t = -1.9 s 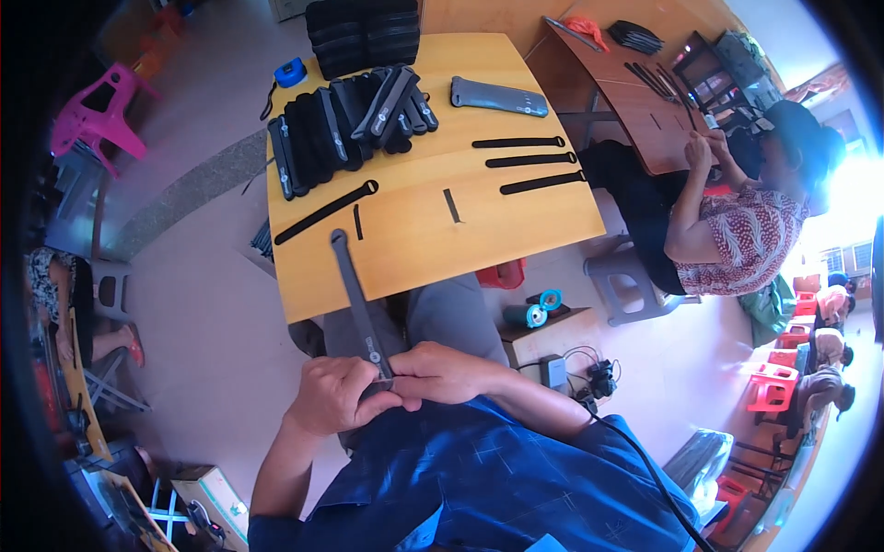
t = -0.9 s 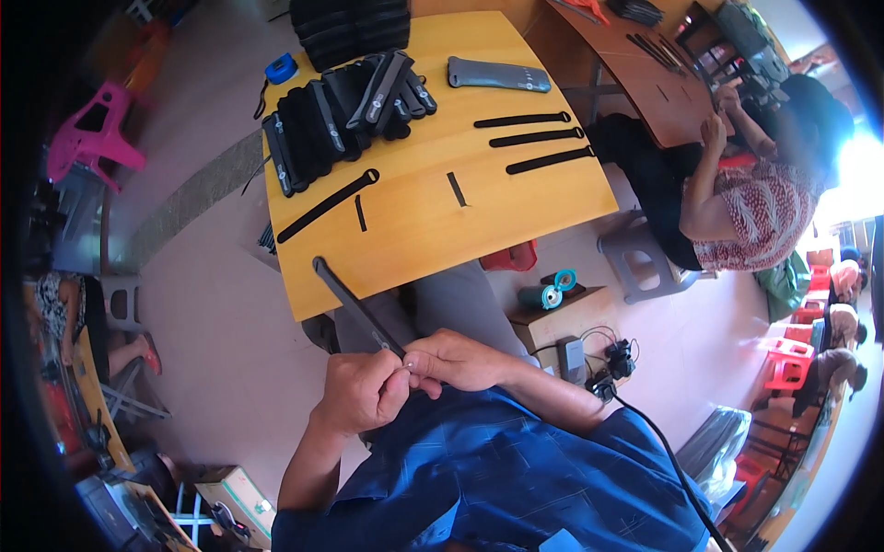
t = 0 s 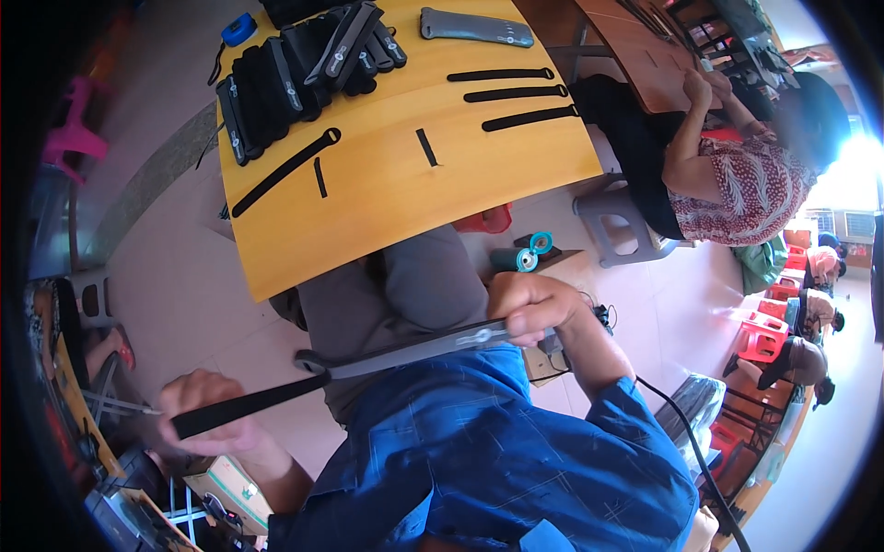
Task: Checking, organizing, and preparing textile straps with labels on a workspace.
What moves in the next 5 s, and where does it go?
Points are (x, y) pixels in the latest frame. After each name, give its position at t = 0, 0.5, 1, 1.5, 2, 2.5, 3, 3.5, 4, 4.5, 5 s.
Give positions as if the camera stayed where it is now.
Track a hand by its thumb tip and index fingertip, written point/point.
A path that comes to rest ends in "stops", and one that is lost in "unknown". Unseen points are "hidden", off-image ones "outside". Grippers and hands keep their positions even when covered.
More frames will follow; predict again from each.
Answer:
grey and black strap with logo: (421, 351) (589, 157) (444, 58) (413, 64) stops
grey and black strap with logo: (253, 403) (105, 373) (217, 348) (220, 340) (360, 276) (418, 222) (409, 228) (400, 235) (361, 259) (378, 222) (376, 234)
small thin screwdriver: (149, 411) (155, 410) (160, 409) (163, 385) (226, 339) (297, 293) (265, 164) (261, 163) (246, 173) stops
left hand: (167, 420)/(186, 423) (113, 443)/(136, 450) (161, 412)/(186, 426) (167, 390)/(191, 405) (369, 340)/(353, 364) (300, 317)/(303, 311) (254, 173)/(254, 158) (254, 182)/(252, 170) (305, 241)/(310, 241) (287, 242)/(285, 225) (296, 224)/(287, 205)
right hand: (503, 330)/(535, 338) (637, 224)/(620, 268) (459, 105)/(467, 124) (431, 96)/(454, 114) (387, 266)/(370, 316) (429, 215)/(404, 233) (414, 241)/(408, 261) (404, 246)/(402, 267) (391, 273)/(399, 286) (436, 222)/(433, 224) (434, 224)/(424, 215)

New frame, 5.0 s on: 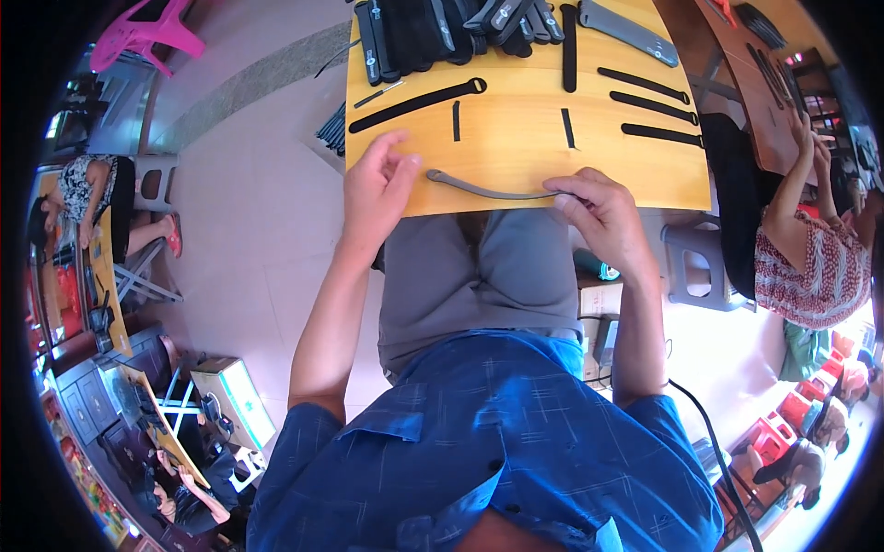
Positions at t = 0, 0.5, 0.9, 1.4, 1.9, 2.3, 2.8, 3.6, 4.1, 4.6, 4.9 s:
grey and black strap with logo: (497, 195) (548, 225) (536, 198) (508, 132) (502, 122) stops
left hand: (417, 160)/(410, 138) (419, 145)/(410, 112) (475, 210)/(481, 202) (441, 134)/(448, 136) (434, 121)/(432, 129) (436, 120)/(429, 130) (439, 121)/(429, 132) (433, 120)/(424, 127) (473, 181)/(465, 122) (459, 187)/(455, 122) (456, 164)/(451, 111)
right hand: (558, 204)/(550, 192) (599, 215)/(586, 199) (590, 182)/(578, 159) (577, 125)/(578, 123) (579, 114)/(576, 116) (580, 113)/(579, 115) (580, 114)/(580, 118) (580, 114)/(587, 109) (480, 181)/(501, 117) (529, 170)/(559, 118) (536, 166)/(573, 116)

